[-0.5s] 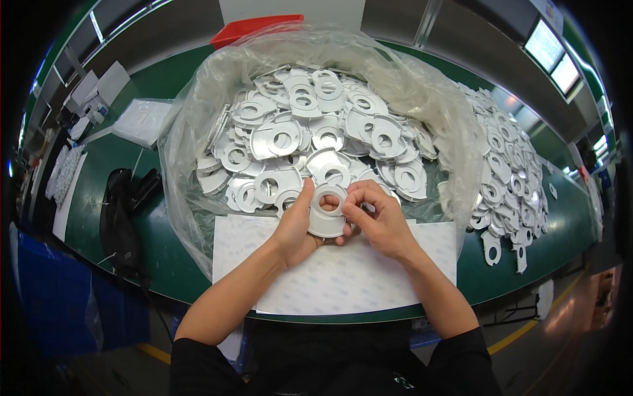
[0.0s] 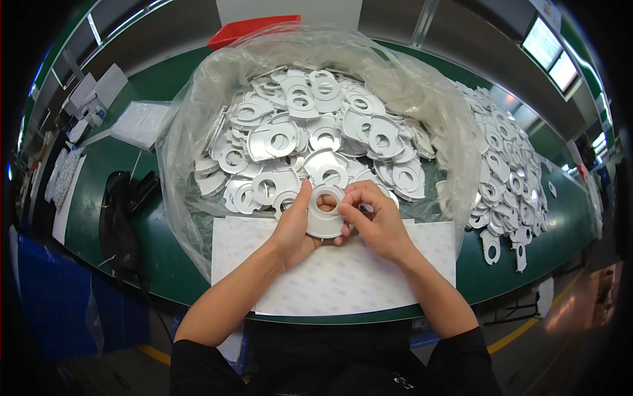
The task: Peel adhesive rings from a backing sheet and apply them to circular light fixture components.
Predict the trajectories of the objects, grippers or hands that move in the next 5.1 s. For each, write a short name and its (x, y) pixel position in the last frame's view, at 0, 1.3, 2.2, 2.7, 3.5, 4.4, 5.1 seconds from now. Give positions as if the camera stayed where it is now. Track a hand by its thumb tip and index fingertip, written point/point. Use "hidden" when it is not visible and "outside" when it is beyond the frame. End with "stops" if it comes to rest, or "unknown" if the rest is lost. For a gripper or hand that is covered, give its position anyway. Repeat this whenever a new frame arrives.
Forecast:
empty white backing sheet: (333, 270) (333, 270) (333, 270) (333, 270) (337, 263) (344, 216) (117, 342)
white sheet of adhesive rings: hidden hidden hidden hidden hidden (329, 306) (335, 256)
left hand: (302, 180)/(334, 204) (304, 182)/(349, 206) (298, 175)/(349, 205) (304, 176)/(350, 204) (196, 204)/(211, 200) (216, 265)/(189, 201) (127, 360)/(126, 363)
right hand: (342, 208)/(343, 213) (352, 202)/(348, 202) (346, 220)/(363, 215) (355, 200)/(359, 205) (449, 279)/(460, 280) (483, 260)/(479, 262) (454, 286)/(461, 267)

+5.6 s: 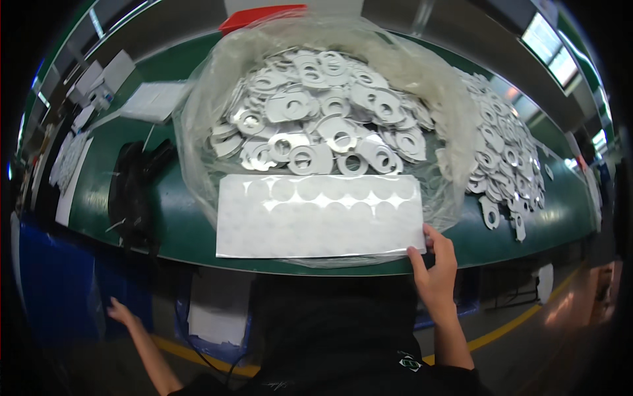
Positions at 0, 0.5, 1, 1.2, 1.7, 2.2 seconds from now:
white sheet of adhesive rings: (320, 217) (331, 217) (338, 216) stops
white plastic fixture plate with round hole: hidden hidden hidden hidden (424, 113) (365, 134)
left hand: (122, 305)/(123, 310) (295, 327)/(300, 316) (292, 318)/(307, 308) (294, 317)/(308, 309) (325, 316)/(335, 305) (352, 132)/(356, 139)
right hand: (415, 251)/(427, 228) (427, 239)/(432, 224) (413, 195)/(411, 187) (417, 155)/(418, 143) (430, 120)/(429, 112) (382, 156)/(380, 139)

